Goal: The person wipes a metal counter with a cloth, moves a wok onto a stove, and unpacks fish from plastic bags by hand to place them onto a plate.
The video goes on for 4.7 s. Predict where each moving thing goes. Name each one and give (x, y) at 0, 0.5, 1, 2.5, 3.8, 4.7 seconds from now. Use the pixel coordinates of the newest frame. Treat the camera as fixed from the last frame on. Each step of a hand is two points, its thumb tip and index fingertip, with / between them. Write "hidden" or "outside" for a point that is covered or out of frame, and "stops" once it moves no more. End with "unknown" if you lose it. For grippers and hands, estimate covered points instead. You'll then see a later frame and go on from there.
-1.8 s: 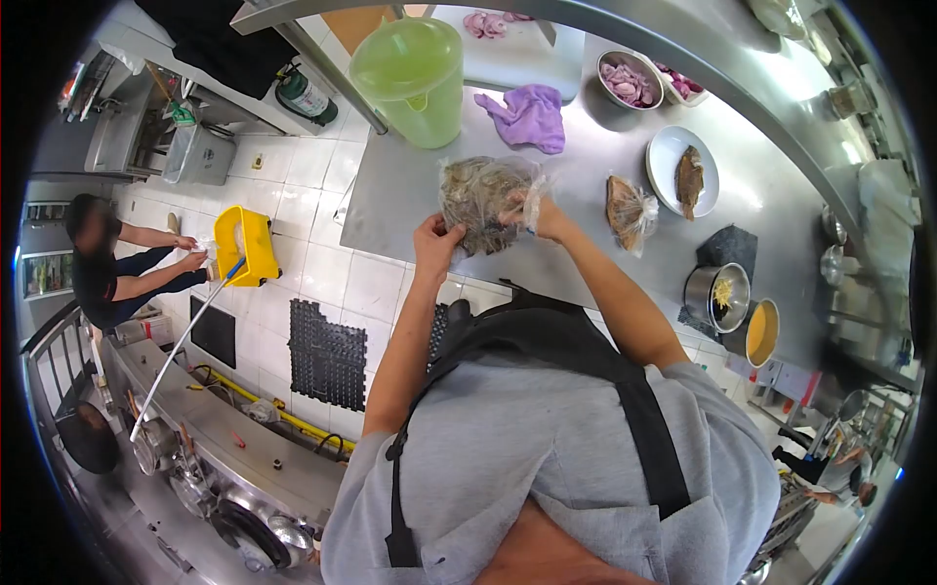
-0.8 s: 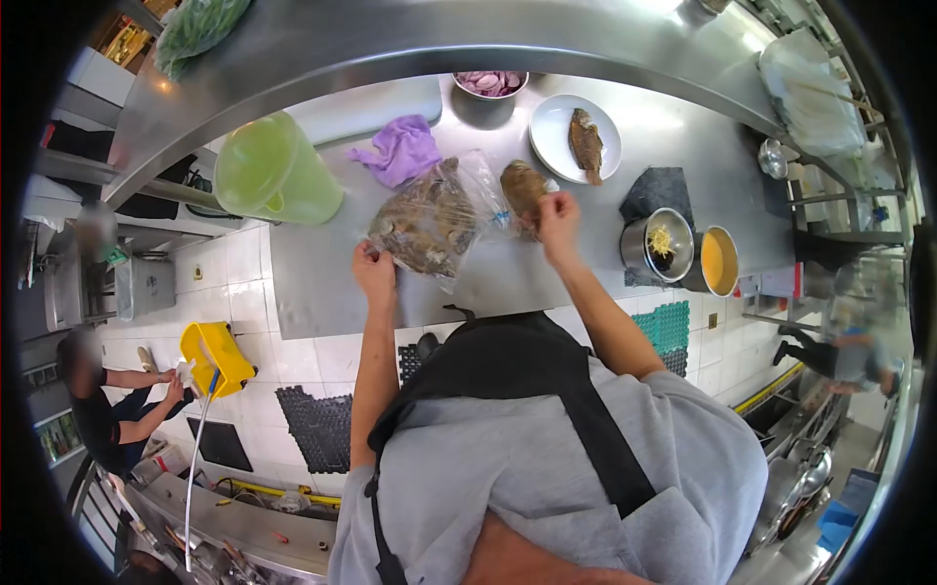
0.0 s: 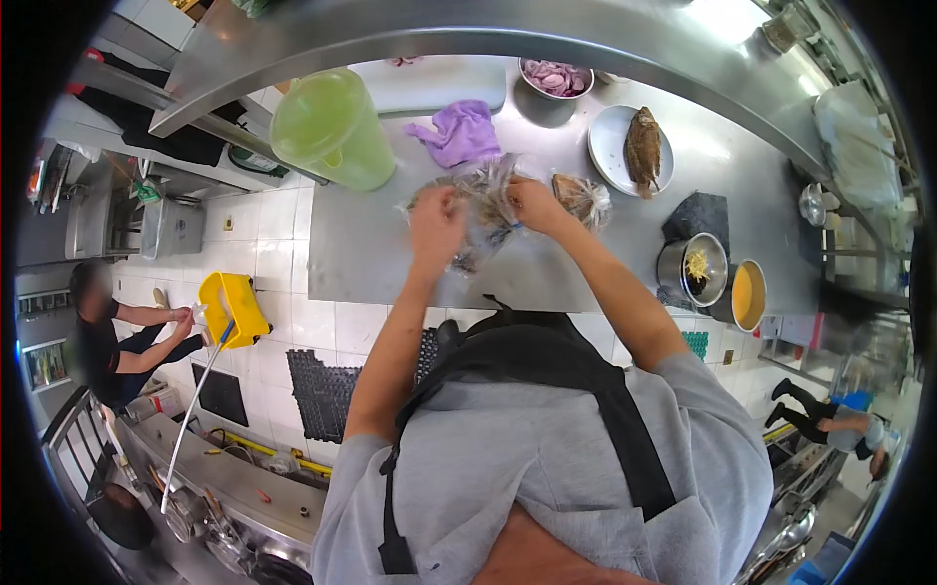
large clear plastic bag: (471, 209) (477, 210) (479, 215) (488, 230) (453, 172) (478, 153)
brown fried fish: hidden (497, 195) (630, 126) (628, 140) stops
brown fried fish: hidden hidden hidden (563, 212) (652, 153) (652, 153)
brown fried fish: hidden hidden hidden (472, 241) (451, 202) (520, 164)
left hand: (464, 204)/(448, 189) (493, 199)/(485, 177) (461, 205)/(453, 183) (448, 197)/(448, 199) (445, 228)/(402, 199) (430, 201)/(426, 190)
right hand: (513, 202)/(509, 198) (522, 176)/(520, 171) (659, 131)/(658, 133) (589, 189)/(584, 185) (541, 134)/(533, 129) (558, 141)/(559, 138)

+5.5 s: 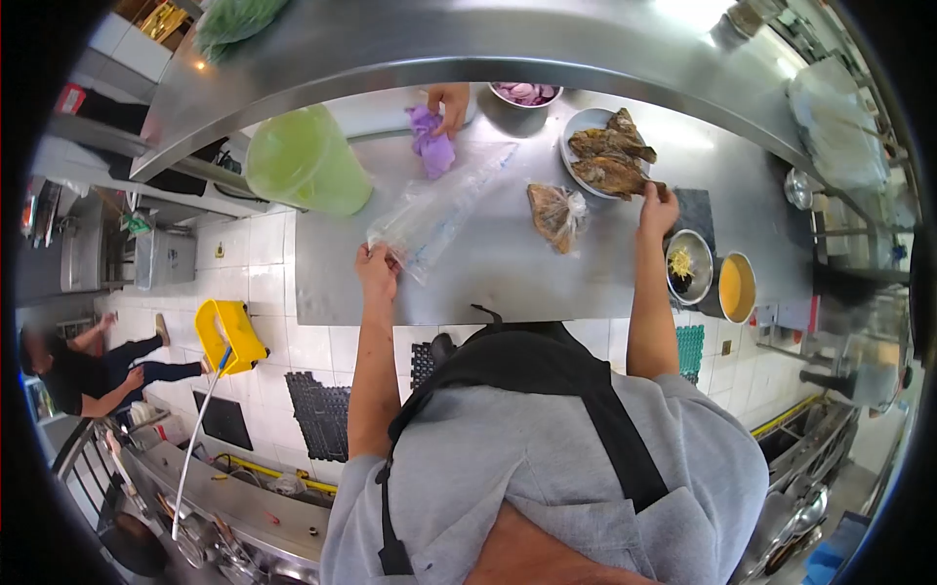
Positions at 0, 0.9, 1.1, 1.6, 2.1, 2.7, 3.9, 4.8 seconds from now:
large clear plastic bag: (436, 214) (374, 248) (283, 268) (290, 199) (291, 205) (292, 213) (292, 213) hidden
purple cloth: (430, 142) (430, 142) (430, 142) (437, 203) (433, 191) (400, 227) (391, 249) (391, 249)
left hand: (386, 245)/(380, 235) (336, 290)/(334, 283) (250, 305)/(249, 300) (285, 227)/(265, 202) (315, 211)/(309, 202) (341, 387)/(337, 381) (296, 278)/(293, 268) (395, 388)/(392, 379)
right hand: (651, 186)/(660, 187) (444, 208)/(441, 200) (462, 205)/(461, 193) (424, 190)/(428, 176) (412, 209)/(412, 188) (387, 249)/(376, 228) (507, 227)/(508, 216) (624, 201)/(626, 193)

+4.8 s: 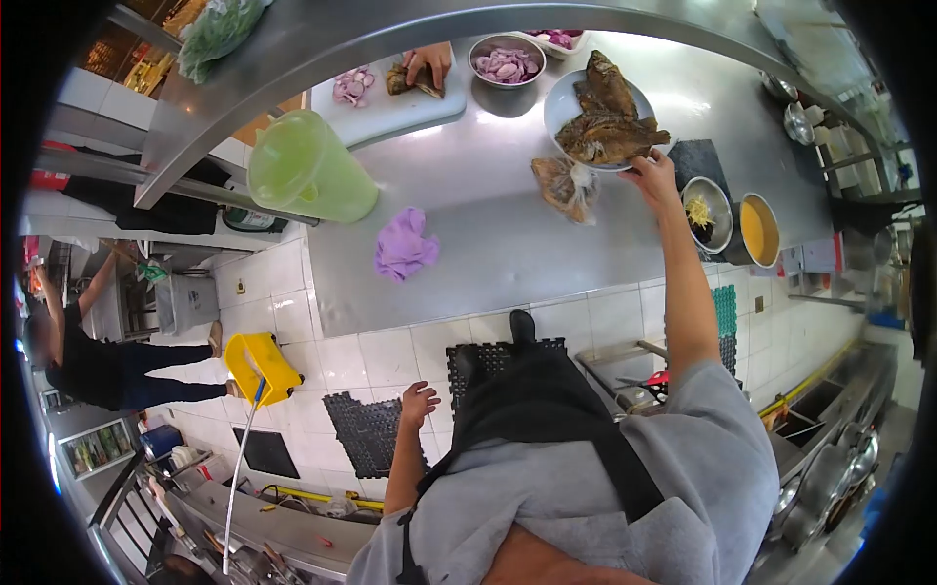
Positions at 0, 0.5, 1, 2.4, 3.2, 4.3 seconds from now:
small clear plastic bag: (565, 187) (565, 187) (558, 186) (544, 196) (552, 200) (570, 225)
white plate: (600, 118) (472, 178) (456, 166) stops
brown fried fish: (606, 139) (487, 192) (470, 181) stops
golden-brown split fried fish: (558, 186) (558, 186) (554, 186) hidden (549, 203) (572, 233)
left hand: (432, 389)/(427, 381) (423, 353)/(424, 344) (493, 320)/(495, 319) (542, 208)/(540, 208) (556, 223)/(558, 229) (558, 236)/(545, 229)
right hand: (628, 158)/(630, 150) (515, 199)/(512, 187) (579, 191)/(582, 175) (556, 210)/(567, 213) (586, 198)/(589, 187) (592, 198)/(592, 195)

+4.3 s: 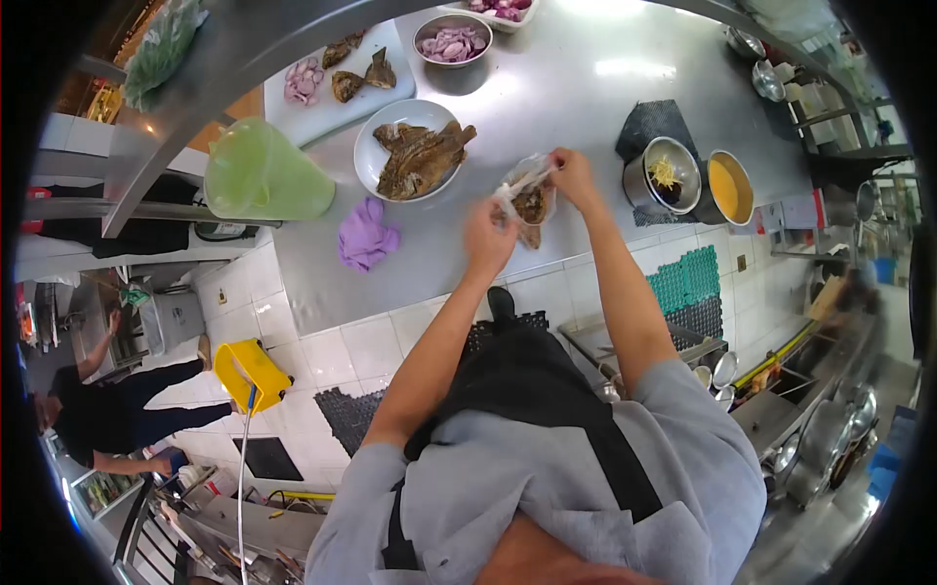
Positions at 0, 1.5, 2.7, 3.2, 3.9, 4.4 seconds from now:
small clear plastic bag: (527, 197) (522, 212) (454, 216) (379, 212) (352, 188) (423, 219)
golden-brown split fried fish: (530, 205) (523, 216) (420, 177) (404, 155) (410, 161) (369, 128)
left hand: (513, 210)/(499, 204) (516, 176)/(511, 177) (449, 222)/(454, 221) (372, 221)/(386, 206) (369, 193)/(369, 190) (416, 228)/(419, 236)
right hand: (548, 167)/(549, 165) (538, 178)/(535, 171) (444, 170)/(427, 151) (410, 136)/(410, 123) (416, 141)/(409, 124) (366, 107)/(357, 84)

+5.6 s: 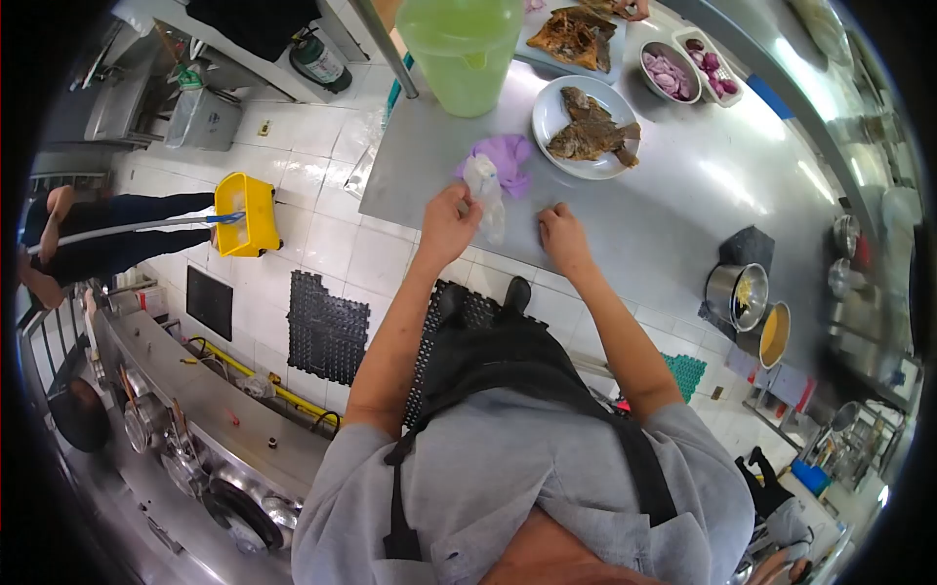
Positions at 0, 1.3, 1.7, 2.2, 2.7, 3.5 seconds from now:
small clear plastic bag: (485, 196) (366, 133) (266, 173) (185, 141) (148, 120) (148, 106)
left hand: (478, 208)/(470, 206) (368, 145)/(368, 147) (259, 193)/(258, 176) (184, 163)/(184, 156) (149, 137)/(150, 131) (150, 112)/(146, 110)
right hand: (541, 230)/(542, 217) (393, 188)/(399, 171) (356, 165)/(357, 152) (329, 184)/(334, 186) (298, 97)/(302, 96) (165, 96)/(167, 97)

